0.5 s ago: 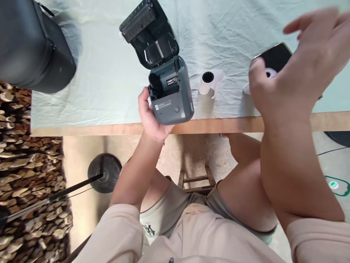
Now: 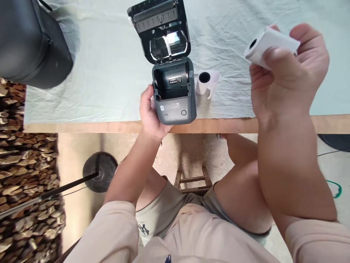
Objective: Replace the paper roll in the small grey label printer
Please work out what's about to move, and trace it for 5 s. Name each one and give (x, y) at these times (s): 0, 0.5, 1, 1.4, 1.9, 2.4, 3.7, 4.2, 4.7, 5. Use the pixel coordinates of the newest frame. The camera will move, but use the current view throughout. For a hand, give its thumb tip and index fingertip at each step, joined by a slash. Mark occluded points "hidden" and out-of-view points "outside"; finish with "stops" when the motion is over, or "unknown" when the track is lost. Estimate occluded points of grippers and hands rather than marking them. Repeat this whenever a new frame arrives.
small grey label printer: (174, 91) (174, 94) (179, 96) (180, 100) (182, 99) (178, 98) (172, 99) (181, 99) (182, 104) (178, 98)
thicker paper roll with narrow core: (270, 48) (267, 33) (220, 62) (180, 87) (176, 102) (174, 118) (166, 119) (171, 96) hidden (263, 45)
left hand: (149, 82)/(174, 79) (145, 83)/(174, 85) (155, 86)/(176, 89) (175, 95)/(178, 83) (178, 102)/(177, 89) (164, 99)/(173, 94) (152, 87)/(171, 94) (160, 87)/(178, 91) (165, 90)/(179, 93) (155, 86)/(176, 85)
right hand: (262, 63)/(291, 34) (271, 31)/(255, 34) unknown

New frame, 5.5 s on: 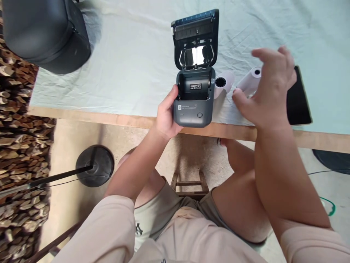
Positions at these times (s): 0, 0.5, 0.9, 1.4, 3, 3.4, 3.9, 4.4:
small grey label printer: (195, 96) (194, 97) (201, 103) (201, 104) (198, 99) (197, 99) (202, 103) (196, 98)
thin paper roll with wide black core: (221, 87) (240, 66) (214, 85) (210, 96) (198, 115) (196, 116) (204, 100) (253, 60)
left hand: (176, 81)/(195, 83) (176, 84)/(194, 88) (195, 92)/(201, 88) (194, 92)/(200, 90) (175, 85)/(193, 88) (178, 90)/(187, 91) (187, 88)/(200, 89) (179, 84)/(194, 87)
right hand: (232, 96)/(245, 57) (223, 78)/(248, 54) (210, 90)/(213, 83) (210, 95)/(204, 93) unknown

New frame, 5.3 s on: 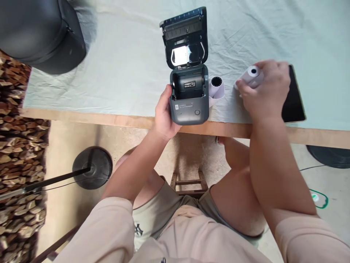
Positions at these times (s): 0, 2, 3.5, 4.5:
small grey label printer: (189, 94) (200, 100) (199, 105) (197, 100)
thicker paper roll with narrow core: (249, 78) (201, 104) (201, 99) (257, 71)
left hand: (167, 83)/(188, 85) (199, 107)/(194, 87) (185, 87)/(195, 86) (177, 86)/(195, 87)
right hand: (241, 81)/(252, 65) (241, 61)/(241, 33) (211, 95)/(205, 87) (246, 82)/(255, 62)

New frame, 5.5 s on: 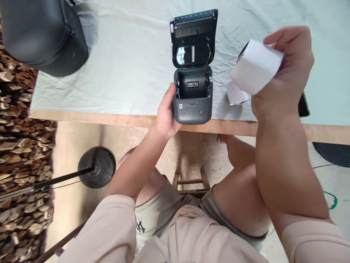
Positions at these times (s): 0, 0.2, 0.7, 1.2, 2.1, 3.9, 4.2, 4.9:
small grey label printer: (193, 95) (194, 95) (195, 96) (198, 102) (199, 99) (200, 103) (196, 98) (195, 97)
thin paper roll with wide black core: (256, 66) (264, 48) (253, 48) (203, 87) (200, 102) (204, 103) (290, 45) (222, 85)
left hand: (171, 82)/(188, 78) (171, 81)/(190, 81) (171, 82)/(189, 79) (182, 83)/(192, 86) (199, 102)/(196, 87) (191, 92)/(201, 86) (177, 84)/(191, 82) (175, 83)/(194, 78)
right hand: (240, 67)/(263, 50) (257, 48)/(257, 49) (239, 66)/(258, 45) (214, 96)/(213, 87) (234, 75)/(246, 28) (210, 103)/(205, 88) (260, 63)/(266, 23) (220, 91)/(217, 73)

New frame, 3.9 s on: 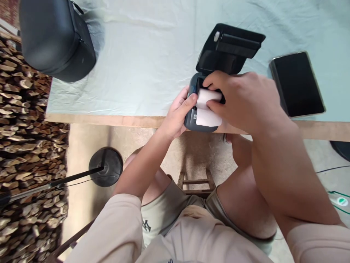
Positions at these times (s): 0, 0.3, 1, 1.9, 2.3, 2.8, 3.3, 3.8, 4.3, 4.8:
small grey label printer: (203, 102) (200, 97) (198, 96) (199, 97) (202, 101) (203, 102) (203, 100) (201, 99) (198, 97) (201, 96)
thin paper roll with wide black core: (208, 102) (301, 37) (227, 83) stops
thicker paper roll with narrow core: (238, 91) (238, 91) hidden (274, 44) (209, 89) (211, 91) (204, 102) (198, 118) (197, 112) (203, 95)
left hand: (195, 91)/(204, 85) (181, 84)/(195, 81) (178, 83)/(197, 77) (180, 85)/(197, 84) (186, 86)/(197, 86) (191, 87)/(201, 87) (200, 102)/(200, 91) (189, 91)/(198, 89) (175, 82)/(195, 86) (178, 81)/(198, 87)
right hand: (214, 102)/(209, 87) (267, 58)/(274, 15) (224, 89)/(221, 70) (255, 62)/(287, 32) (212, 92)/(218, 83) (215, 88)/(215, 88) (240, 86)/(240, 59) (201, 95)/(200, 79) (204, 89)/(203, 76) (224, 66)/(226, 66)

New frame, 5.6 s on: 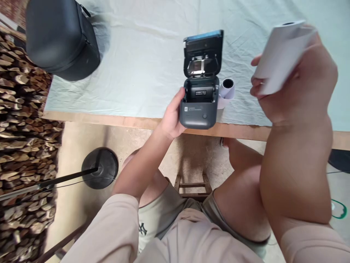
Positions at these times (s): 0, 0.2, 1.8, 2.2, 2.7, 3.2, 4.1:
thin paper roll with wide black core: (226, 91) (226, 91) hidden (270, 53) (258, 53) (211, 90) (206, 107)
thicker paper roll with narrow core: (282, 57) (277, 61) hidden hidden hidden (258, 74) hidden
left hand: (183, 86)/(201, 93) (177, 84)/(198, 91) (180, 86)/(201, 89) (183, 88)/(203, 92) (185, 87)/(202, 91) (192, 90)/(202, 90) (205, 113)/(200, 87)
right hand: (273, 60)/(259, 50) (270, 60)/(268, 56) unknown

